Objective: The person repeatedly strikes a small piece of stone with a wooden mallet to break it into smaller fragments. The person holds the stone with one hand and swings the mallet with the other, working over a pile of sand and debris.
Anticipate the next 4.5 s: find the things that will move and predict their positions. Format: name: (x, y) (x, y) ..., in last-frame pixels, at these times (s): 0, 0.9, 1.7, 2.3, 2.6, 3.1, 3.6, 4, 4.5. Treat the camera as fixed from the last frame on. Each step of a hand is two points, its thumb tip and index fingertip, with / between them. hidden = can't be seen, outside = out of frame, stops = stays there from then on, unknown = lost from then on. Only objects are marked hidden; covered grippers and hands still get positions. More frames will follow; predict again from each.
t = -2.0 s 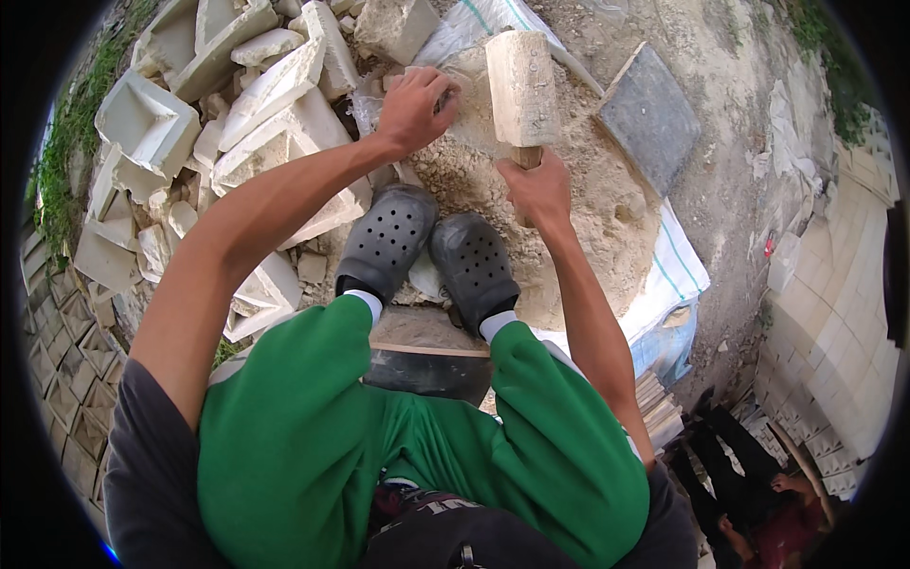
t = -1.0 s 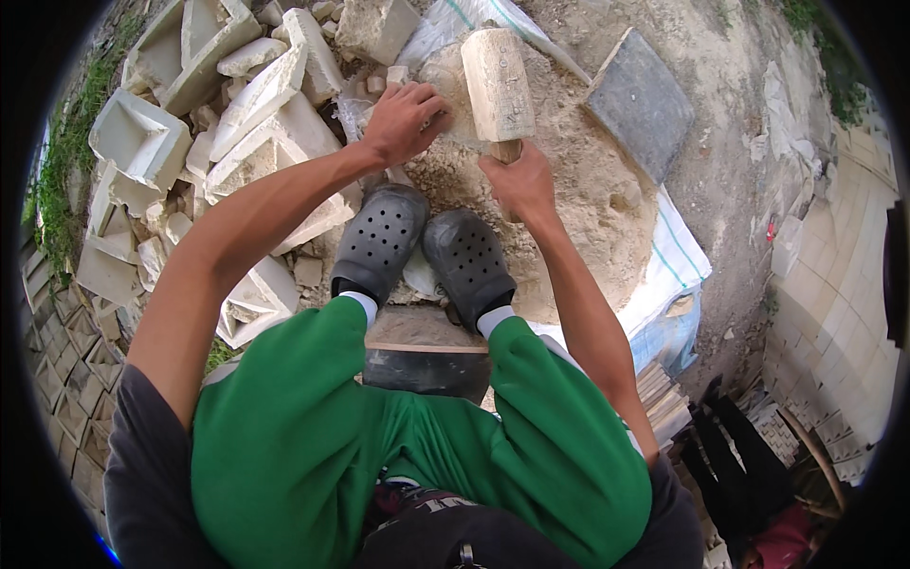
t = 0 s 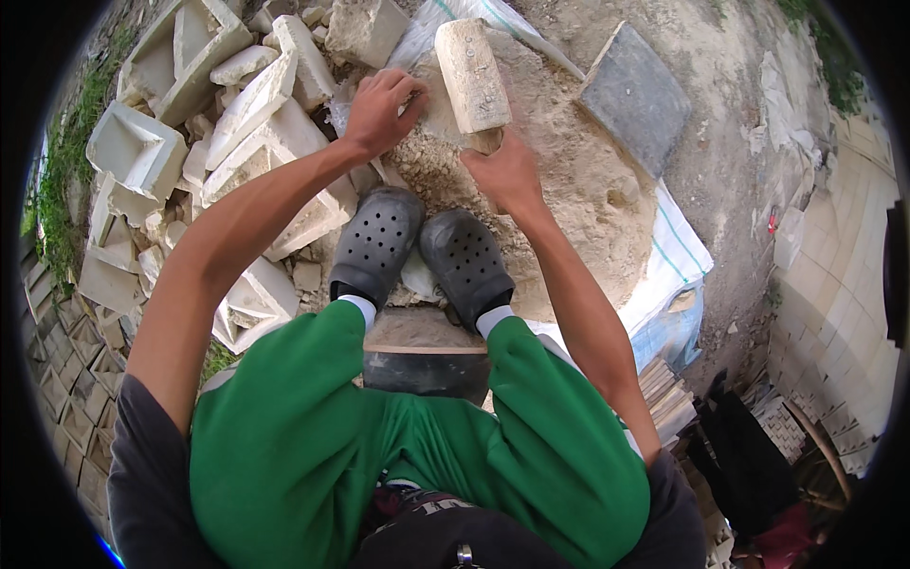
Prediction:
wooden mallet: (473, 85) (561, 100) (519, 78) (497, 85) (496, 77) (515, 78) (544, 90) (513, 85) (491, 68)
left hand: (423, 99)/(422, 92) (467, 99)/(468, 89) (417, 95)/(416, 86) (417, 101)/(413, 94) (415, 154)/(414, 144) (404, 170)/(405, 165) (464, 98)/(466, 87) (455, 86)/(456, 69) (432, 70)/(428, 60)
right hand: (468, 150)/(490, 140) (525, 156)/(536, 157) (489, 146)/(504, 153) (486, 150)/(507, 140) (483, 148)/(504, 142) (501, 145)/(518, 142) (517, 152)/(526, 155) (499, 152)/(512, 149) (476, 126)/(493, 126)

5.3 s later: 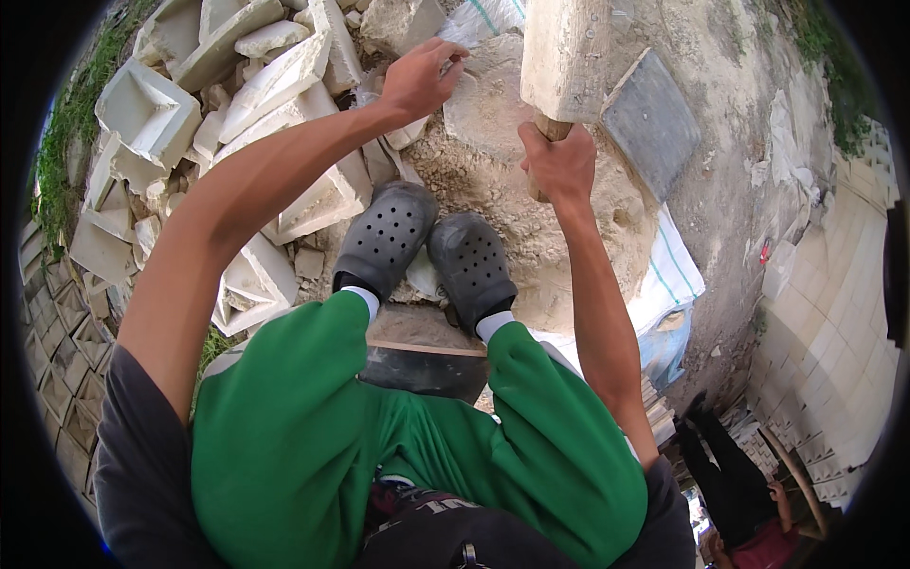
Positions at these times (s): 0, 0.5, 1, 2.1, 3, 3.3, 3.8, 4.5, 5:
wooden mallet: (564, 63) (551, 64) (552, 68) (569, 112) (533, 79) (533, 77) (520, 88) (488, 95) (507, 102)
left hand: (463, 66)/(464, 54) (474, 70)/(474, 59) (474, 90)/(473, 82) (493, 92)/(492, 85) (463, 81)/(463, 71) (457, 84)/(459, 74) (452, 84)/(455, 73) (431, 77)/(436, 71) (438, 85)/(445, 65)
right hand: (523, 130)/(541, 131) (513, 135)/(531, 135) (513, 135)/(531, 137) (533, 163)/(541, 171) (508, 143)/(525, 142) (509, 147)/(527, 147) (496, 157)/(516, 153) (481, 160)/(505, 155) (500, 169)/(519, 162)

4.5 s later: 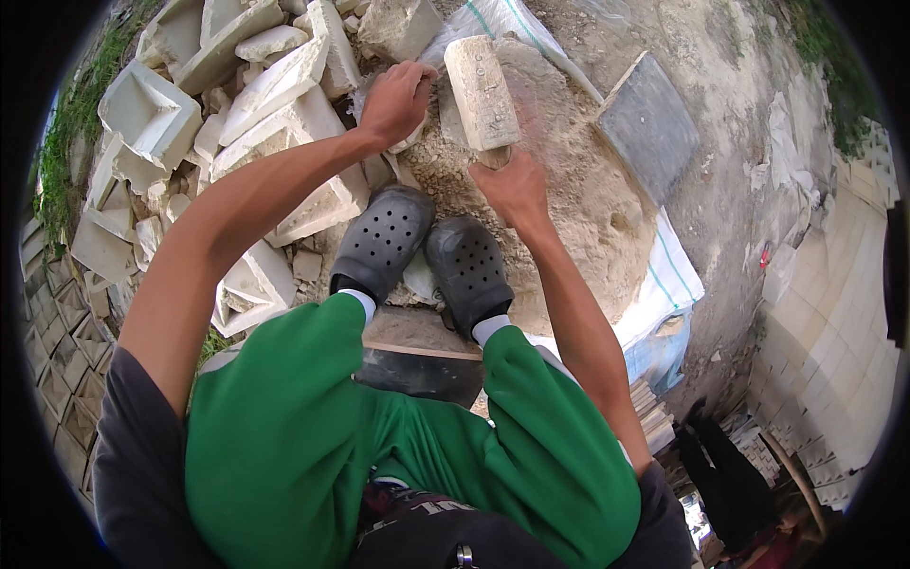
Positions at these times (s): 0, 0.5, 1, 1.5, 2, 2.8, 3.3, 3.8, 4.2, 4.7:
wooden mallet: (482, 100) (501, 106) (585, 138) (587, 143) (584, 144) (609, 157) (615, 155) (624, 172) (615, 178) (588, 183)
left hand: (425, 82)/(430, 76) (433, 90)/(439, 71) (508, 182)/(516, 129) (498, 176)/(510, 117) (518, 173)/(523, 111) (512, 202)/(536, 153) (528, 175)/(550, 131) (554, 219)/(551, 179) (528, 189)/(478, 161) (523, 194)/(497, 171)
right hand: (475, 164)/(499, 159) (494, 173)/(514, 165) (551, 188)/(557, 194) (551, 193)/(557, 198) (551, 196)/(554, 201) (569, 199)/(569, 205) (576, 199)/(574, 204) (584, 211)/(581, 217) (578, 219)/(574, 223) (558, 224)/(559, 228)

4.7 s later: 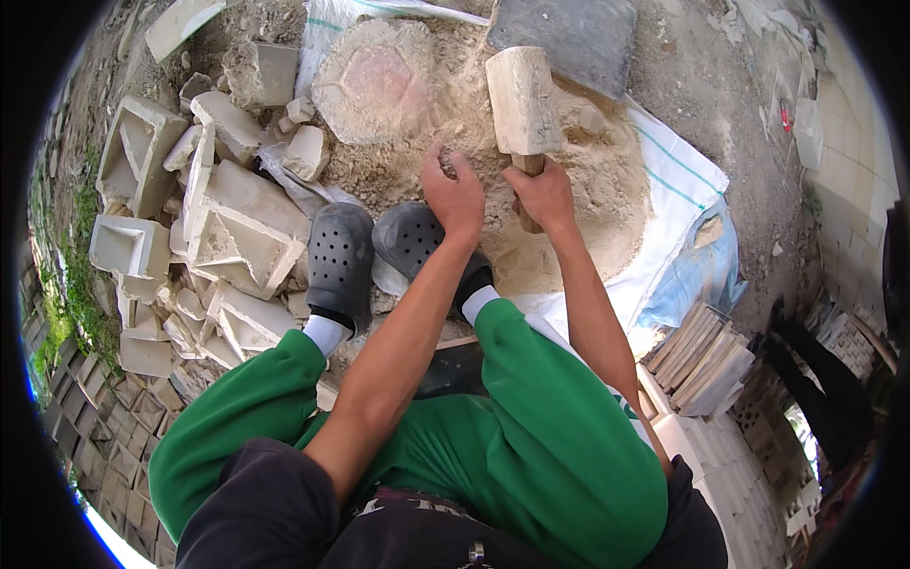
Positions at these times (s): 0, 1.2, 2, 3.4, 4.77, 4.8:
wooden mallet: (523, 111) (523, 113) (530, 114) (396, 50) (404, 59) (408, 54)
handful of small stone fragments: (449, 165) (412, 159) (338, 89) hidden hidden hidden
left hand: (459, 155)/(428, 145) (423, 138)/(421, 139) (349, 88)/(353, 84) (358, 113)/(353, 99) stops
right hand: (507, 170)/(517, 173) (505, 170)/(517, 175) (508, 166)/(518, 168) (395, 126)/(421, 116) (407, 127)/(435, 112) (409, 126)/(436, 112)

